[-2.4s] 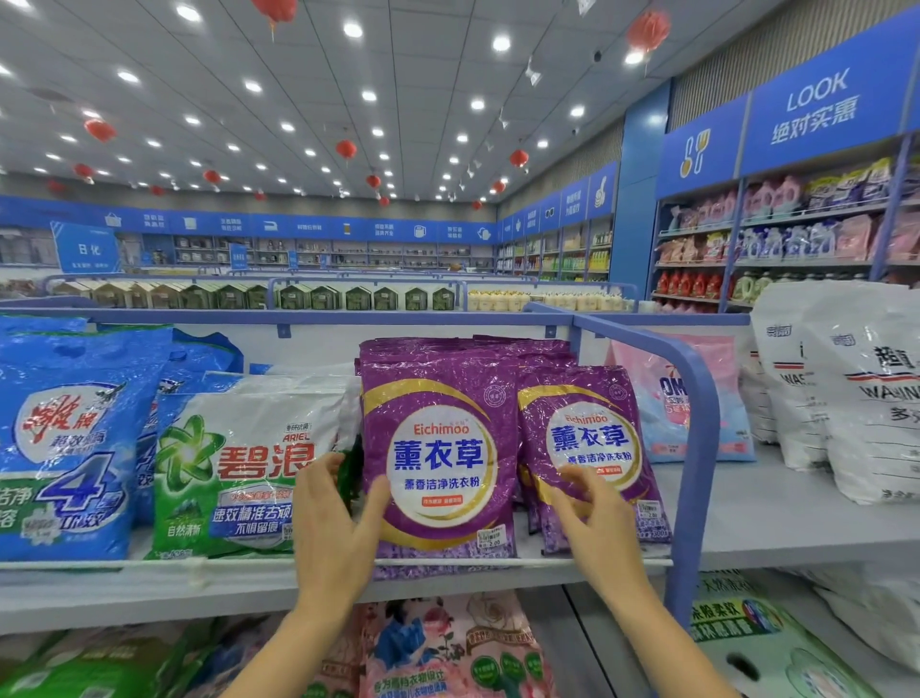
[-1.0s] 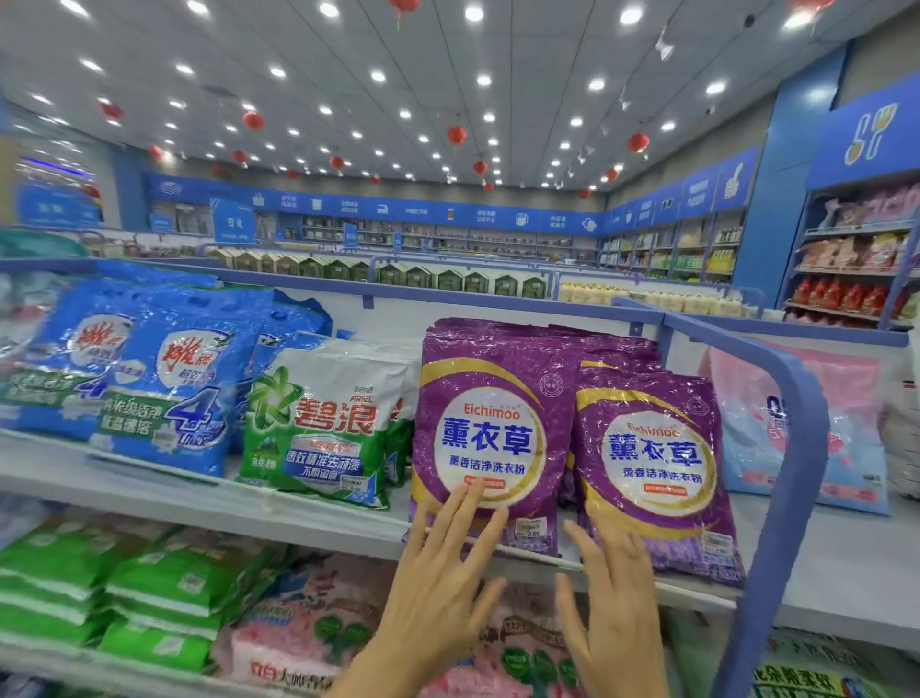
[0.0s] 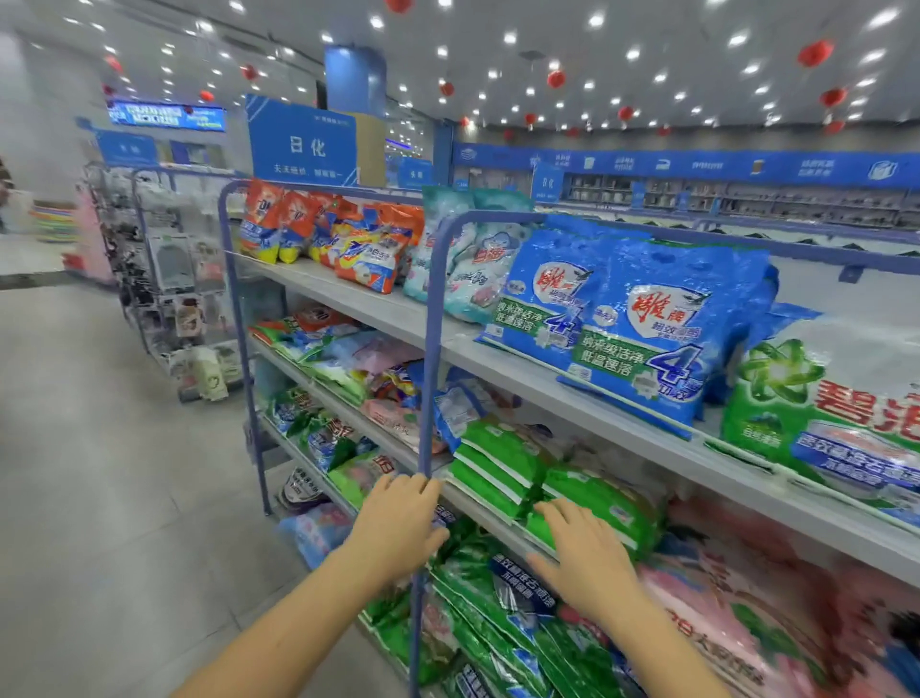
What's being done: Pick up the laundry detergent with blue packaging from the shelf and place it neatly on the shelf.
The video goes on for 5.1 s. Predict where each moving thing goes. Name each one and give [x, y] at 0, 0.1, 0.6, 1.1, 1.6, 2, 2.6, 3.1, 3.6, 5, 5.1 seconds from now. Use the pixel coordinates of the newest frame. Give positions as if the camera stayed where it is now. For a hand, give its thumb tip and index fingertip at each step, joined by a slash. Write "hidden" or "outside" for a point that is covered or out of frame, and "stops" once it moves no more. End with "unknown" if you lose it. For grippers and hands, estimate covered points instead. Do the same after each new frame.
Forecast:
blue detergent bag: [467, 410] [467, 410] [467, 410] [467, 410] [467, 423] [437, 398] [379, 357] [392, 231] [416, 240] [402, 215] [405, 210]
left hand: [444, 512]/[435, 469] [397, 492]/[391, 449] [302, 423]/[296, 395] [342, 371]/[342, 352] [343, 375]/[352, 365] [352, 364]/[369, 351] [334, 350]/[345, 340] [327, 214]/[336, 232] [364, 218]/[369, 236] [347, 228]/[354, 222] [339, 223]/[351, 218]
right hand: [510, 531]/[521, 480] [460, 510]/[476, 462] [349, 429]/[366, 401] [394, 389]/[417, 373] [433, 392]/[440, 398] [422, 374]/[404, 374] [377, 304]/[368, 309] [377, 190]/[387, 218] [414, 207]/[433, 220] [371, 244]/[384, 224] [371, 239]/[384, 219]

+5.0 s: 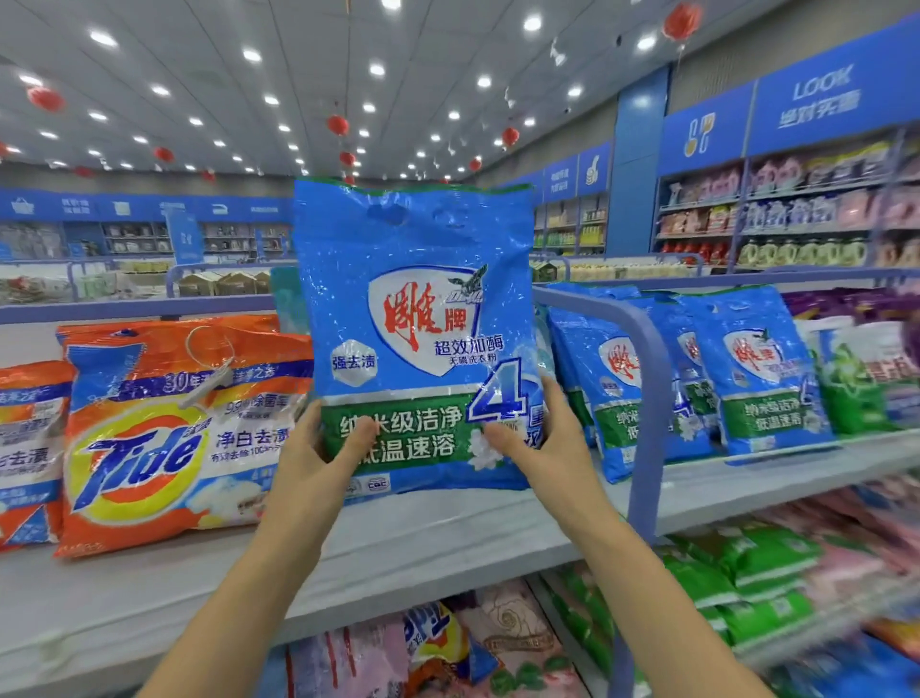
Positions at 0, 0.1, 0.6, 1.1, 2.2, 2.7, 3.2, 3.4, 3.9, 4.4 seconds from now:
blue detergent bag: [420, 338] [484, 328] [742, 305] [653, 358] [641, 384] [635, 365] [643, 383] [641, 391] [643, 391] [629, 393]
left hand: [381, 414]/[375, 390] [434, 411]/[430, 385] [804, 377]/[759, 351] [680, 403]/[657, 381] [675, 426]/[669, 413] [666, 412]/[668, 400] [670, 423]/[672, 409] [676, 432]/[670, 413] [673, 408]/[655, 411] [669, 410]/[644, 432]
right hand: [494, 422]/[526, 370] [560, 413]/[604, 361] [832, 375]/[833, 336] [733, 399]/[726, 372] [763, 437]/[773, 418] [737, 487]/[748, 469] [751, 477]/[749, 471] [755, 473]/[759, 470] [771, 389]/[751, 373] [738, 350]/[721, 357]

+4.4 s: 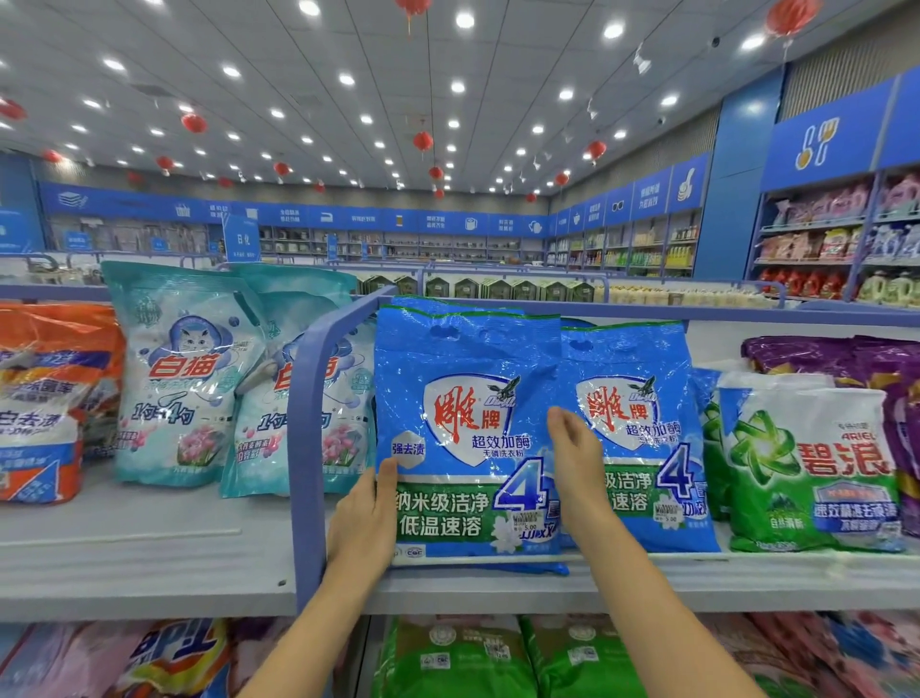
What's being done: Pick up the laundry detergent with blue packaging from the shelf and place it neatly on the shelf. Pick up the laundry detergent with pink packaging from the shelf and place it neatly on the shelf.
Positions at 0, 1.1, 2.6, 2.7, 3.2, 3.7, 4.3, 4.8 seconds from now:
pink and light blue OMO detergent bag: [57, 659] [57, 659] [26, 651] [28, 654] outside outside outside [125, 409]
left hand: [393, 458]/[404, 480] [431, 534]/[420, 483] outside outside outside outside outside [10, 389]/outside
right hand: [550, 397]/[539, 403] [541, 398]/[530, 395] outside/[68, 654] [40, 697]/[50, 662] outside outside outside [181, 394]/[181, 400]

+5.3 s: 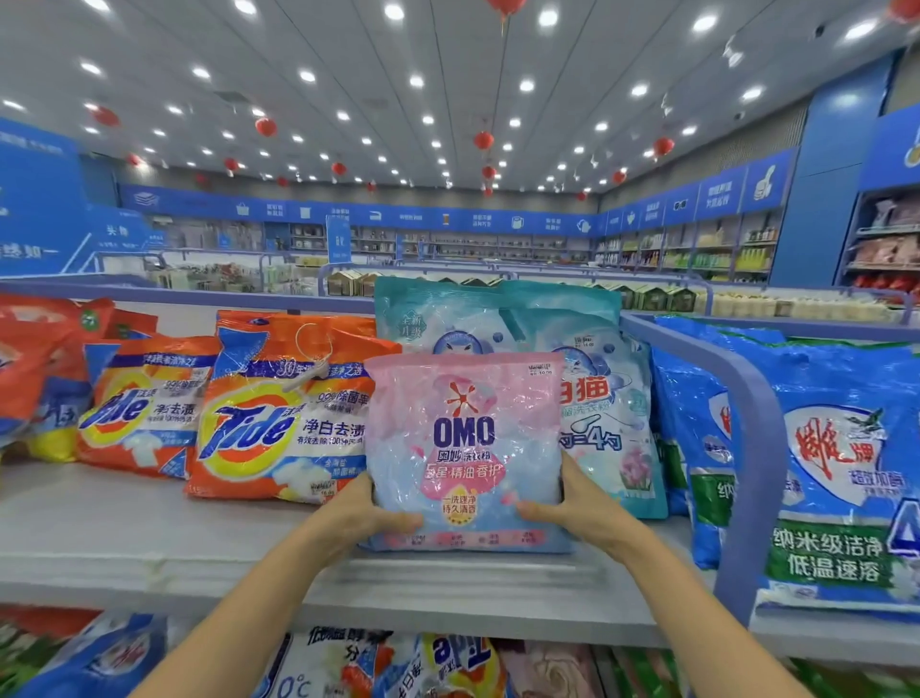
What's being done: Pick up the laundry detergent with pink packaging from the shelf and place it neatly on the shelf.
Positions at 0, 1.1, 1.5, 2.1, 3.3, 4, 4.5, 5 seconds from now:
pink and light blue OMO detergent bag: [464, 452] [895, 564] outside hidden outside outside outside outside
left hand: [430, 526]/[412, 480] [871, 691]/[791, 598] unknown
right hand: [511, 506]/[522, 446] outside unknown

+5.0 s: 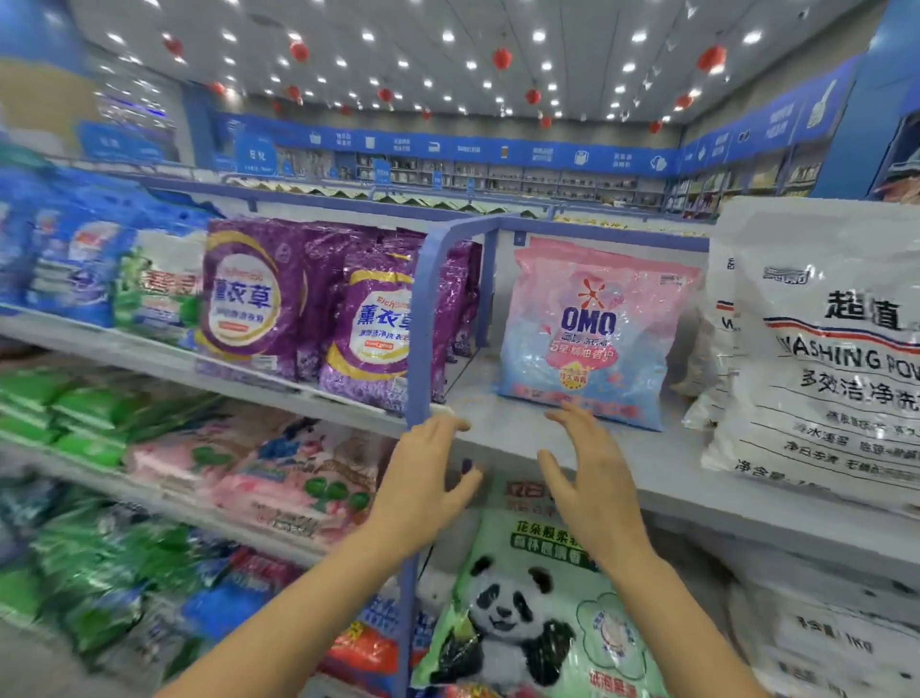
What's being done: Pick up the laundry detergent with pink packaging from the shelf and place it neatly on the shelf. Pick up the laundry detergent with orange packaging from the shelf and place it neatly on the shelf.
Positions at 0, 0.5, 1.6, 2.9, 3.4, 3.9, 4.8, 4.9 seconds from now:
left hand: [481, 462]/[470, 416] [124, 534]/[93, 472] outside outside outside outside outside outside
right hand: [540, 448]/[543, 408] [210, 502]/[224, 445] outside outside outside outside outside outside

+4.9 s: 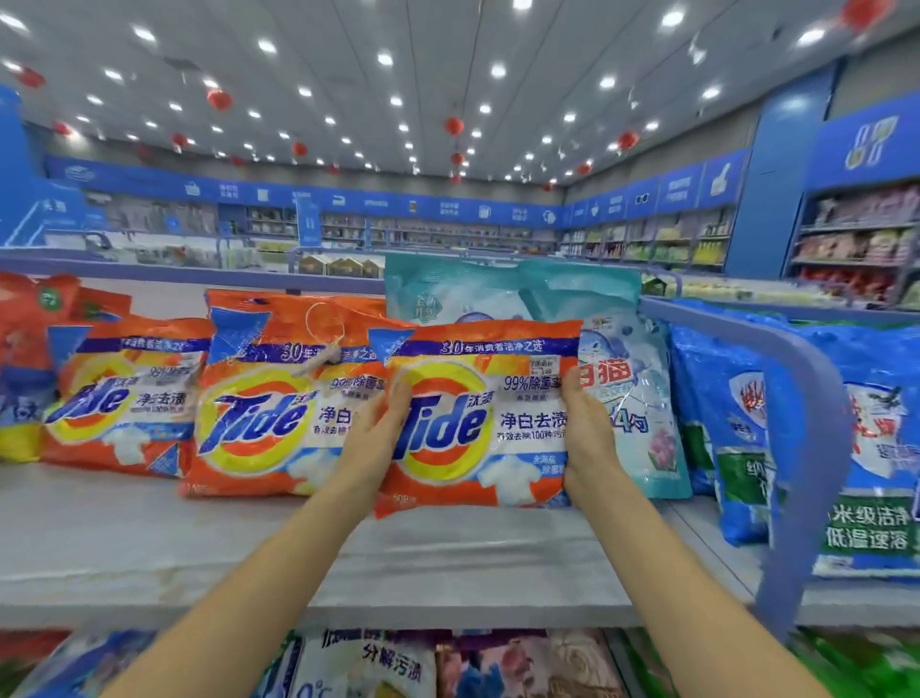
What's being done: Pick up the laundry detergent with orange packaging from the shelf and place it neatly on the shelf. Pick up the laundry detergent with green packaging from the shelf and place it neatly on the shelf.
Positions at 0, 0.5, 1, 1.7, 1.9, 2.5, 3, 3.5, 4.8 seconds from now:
small orange Tide detergent bag: [474, 417] [490, 455] [486, 459] [485, 451] [489, 440] [206, 417] [53, 407] [79, 414] outside
left hand: [411, 386]/[430, 401] [416, 399]/[425, 439] [468, 446]/[449, 426] [458, 503]/[448, 468] [454, 486]/[440, 446] [123, 475]/[98, 438] outside [35, 447]/[27, 423] outside
right hand: [563, 371]/[535, 380] [561, 375]/[558, 383] [404, 370]/[413, 366] [600, 411]/[602, 404] [561, 462]/[565, 439] [280, 440]/[290, 406] [110, 467]/[153, 399] [109, 480]/[157, 422] outside/[193, 696]

